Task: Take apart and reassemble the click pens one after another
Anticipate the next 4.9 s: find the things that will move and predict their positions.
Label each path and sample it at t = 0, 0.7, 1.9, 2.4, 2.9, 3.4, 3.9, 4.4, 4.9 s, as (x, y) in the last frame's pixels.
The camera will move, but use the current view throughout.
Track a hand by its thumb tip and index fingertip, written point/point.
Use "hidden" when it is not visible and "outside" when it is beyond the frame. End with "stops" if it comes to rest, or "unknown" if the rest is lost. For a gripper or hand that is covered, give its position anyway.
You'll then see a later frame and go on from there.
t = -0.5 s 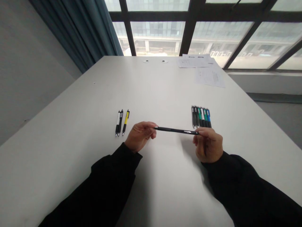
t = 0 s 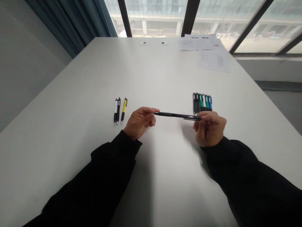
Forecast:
black click pen: (177, 115) (175, 115) (172, 118) (161, 123) (161, 131) (156, 125) (155, 122) stops
silver pen tip cone: hidden hidden hidden (160, 102) (165, 110) (169, 119) (174, 126) stops
left hand: (154, 116)/(153, 113) (155, 111)/(152, 113) (152, 108)/(155, 116) (161, 113)/(164, 119) (170, 128)/(174, 127) (174, 129)/(174, 128) (172, 123)/(169, 128) (172, 129)/(171, 125) (172, 128)/(170, 124)
right hand: (202, 120)/(202, 120) (198, 117)/(196, 118) (193, 122)/(191, 129) (171, 137)/(178, 143) (178, 121)/(182, 133) (173, 127)/(177, 135) (172, 131)/(174, 130) (174, 126)/(175, 131) (172, 130)/(175, 124)

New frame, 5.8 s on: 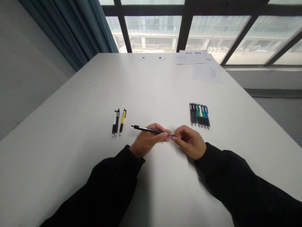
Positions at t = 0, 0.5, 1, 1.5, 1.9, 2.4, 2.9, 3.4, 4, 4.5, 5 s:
black click pen: (151, 131) (146, 129) (147, 129) (146, 129) (141, 125) (141, 126) (141, 126) (141, 126) (147, 128) (150, 128) (158, 124)
small pen spring: hidden hidden (168, 134) (169, 134) hidden hidden hidden hidden (178, 134) stops
thin pen ink refill: hidden hidden hidden hidden (164, 127) (164, 129) (164, 129) (164, 129) (168, 135) (173, 143) (187, 132)
left hand: (168, 135)/(164, 133) (166, 133)/(159, 130) (166, 133)/(160, 131) (166, 133)/(160, 131) (161, 125)/(153, 125) (161, 126)/(154, 126) (161, 126)/(154, 126) (161, 127)/(154, 126) (166, 132)/(159, 131) (169, 140)/(165, 137) (164, 129)/(159, 139)
right hand: (172, 138)/(176, 137) (178, 138)/(176, 137) (175, 138)/(177, 131) (177, 140)/(177, 141) (180, 137)/(183, 140) (179, 140)/(177, 131) (179, 140)/(176, 134) (179, 139)/(178, 134) (180, 139)/(179, 134) (177, 148)/(176, 149) (188, 140)/(191, 143)

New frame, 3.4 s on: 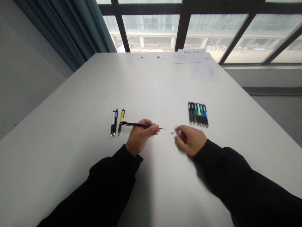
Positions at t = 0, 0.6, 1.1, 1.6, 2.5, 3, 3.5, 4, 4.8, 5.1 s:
black click pen: (139, 125) (145, 128) (149, 128) (157, 123) (162, 131) (162, 134) (163, 134) (162, 130) (169, 159) (169, 159)
thin pen ink refill: (162, 129) (166, 134) (171, 142) (185, 131) (183, 130) (183, 132) (184, 133) (183, 136) (187, 131) (187, 133)
left hand: (160, 126)/(153, 126) (164, 132)/(157, 130) (167, 140)/(163, 136) (163, 128)/(157, 138) (165, 136)/(156, 142) (159, 128)/(155, 135) (159, 135)/(165, 138) (161, 131)/(163, 129) (176, 156)/(174, 151) (175, 157)/(175, 152)
right hand: (178, 138)/(177, 133) (178, 138)/(178, 133) (175, 147)/(175, 148) (187, 139)/(190, 142) (184, 138)/(188, 141) (190, 134)/(189, 133) (188, 138)/(182, 138) (188, 136)/(183, 137) (194, 124)/(197, 125) (193, 125)/(195, 126)

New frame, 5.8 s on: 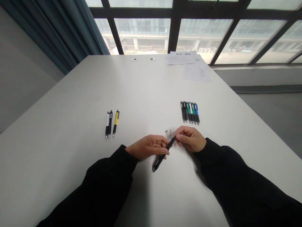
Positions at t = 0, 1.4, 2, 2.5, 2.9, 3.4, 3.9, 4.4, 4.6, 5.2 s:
black click pen: (164, 154) (163, 155) (164, 151) (157, 147) (162, 155) (163, 158) (163, 157) (165, 156) (165, 156) (161, 155)
silver pen tip cone: (166, 131) (166, 131) (166, 131) (166, 131) (166, 131) (166, 131) (166, 131) (166, 131) (166, 131) (176, 129)
small pen spring: (170, 132) (170, 132) (170, 132) (171, 133) (175, 132) (177, 136) (175, 139) hidden hidden hidden
thin pen ink refill: (175, 137) (175, 138) (174, 135) (160, 125) hidden hidden hidden hidden hidden hidden
left hand: (169, 153)/(170, 149) (168, 153)/(170, 151) (166, 151)/(169, 148) (155, 147)/(158, 141) (163, 152)/(169, 150) (167, 155)/(170, 153) (167, 154)/(170, 152) (168, 154)/(169, 151) (167, 154)/(170, 151) (166, 152)/(166, 149)
right hand: (176, 136)/(176, 137) (175, 138)/(175, 138) (174, 137)/(172, 131) (173, 138)/(172, 134) (178, 130)/(179, 127) (182, 132)/(182, 129) (178, 138)/(177, 135) (175, 140)/(173, 139) (174, 135)/(171, 133) (176, 132)/(176, 124)

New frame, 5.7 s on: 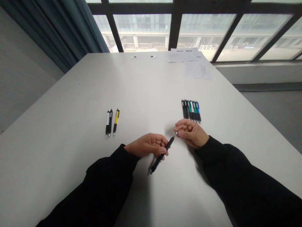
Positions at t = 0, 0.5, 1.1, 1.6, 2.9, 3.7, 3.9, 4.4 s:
black click pen: (162, 155) (162, 156) (161, 156) (161, 155) (158, 153) (158, 141) stops
silver pen tip cone: (176, 133) (174, 137) (175, 140) (176, 138) hidden hidden hidden hidden
left hand: (168, 152)/(168, 149) (168, 152)/(167, 150) (168, 153)/(168, 152) (167, 152)/(167, 151) (169, 156)/(166, 152) (159, 130)/(158, 119) (158, 129)/(157, 116) (159, 130)/(160, 120)
right hand: (179, 135)/(177, 126) (175, 140)/(175, 132) (172, 136)/(178, 146) (175, 140)/(174, 141) (169, 141)/(185, 147) (159, 155)/(160, 159) stops

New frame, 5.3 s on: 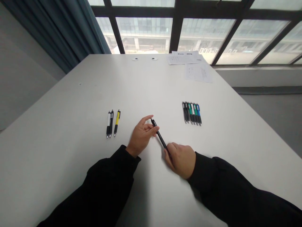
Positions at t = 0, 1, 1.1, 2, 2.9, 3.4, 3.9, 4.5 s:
black click pen: (161, 138) (183, 112) stops
yellow click pen: (117, 123) (117, 123) (117, 123) (118, 117) (160, 134) (168, 122) stops
left hand: (160, 127)/(153, 116) (158, 124)/(153, 123) (158, 124)/(153, 123) (123, 119)/(121, 116) (162, 138)/(159, 133) (150, 123)/(151, 120) (150, 122)/(150, 122) (150, 120)/(150, 128)
right hand: (165, 150)/(169, 153) (182, 123)/(186, 128) (182, 122)/(186, 128) (181, 125)/(186, 132) (174, 132)/(175, 133) (187, 124)/(187, 123) (188, 123)/(186, 122) (186, 123)/(185, 128)

